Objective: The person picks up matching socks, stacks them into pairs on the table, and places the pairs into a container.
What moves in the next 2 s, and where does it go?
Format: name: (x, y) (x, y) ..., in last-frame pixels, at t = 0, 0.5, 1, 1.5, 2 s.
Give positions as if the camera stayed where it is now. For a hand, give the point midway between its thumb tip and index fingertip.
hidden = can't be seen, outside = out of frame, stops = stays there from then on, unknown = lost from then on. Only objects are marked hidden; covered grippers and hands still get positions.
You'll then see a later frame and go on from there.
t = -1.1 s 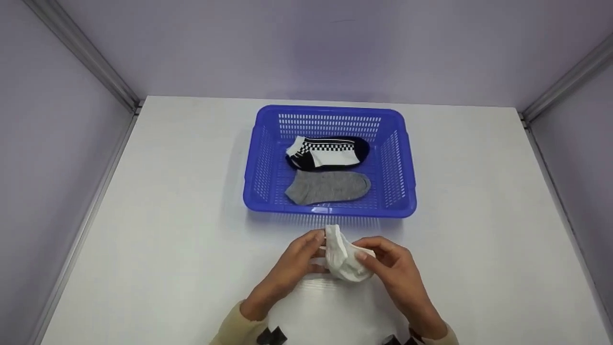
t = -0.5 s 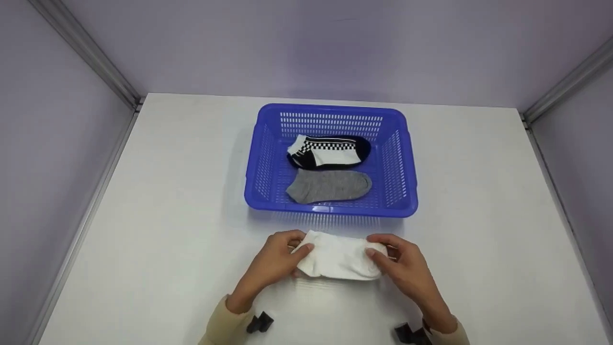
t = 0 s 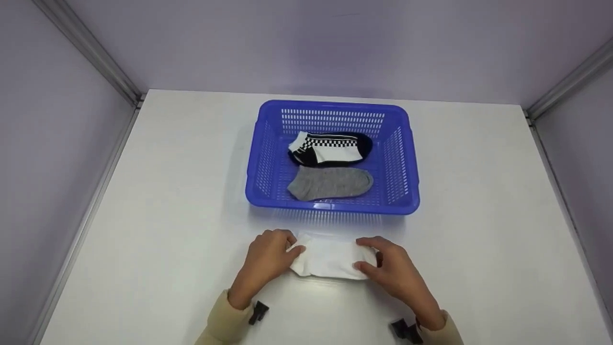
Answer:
right hand: (356, 250) (360, 247) (360, 244) (365, 244) (372, 243)

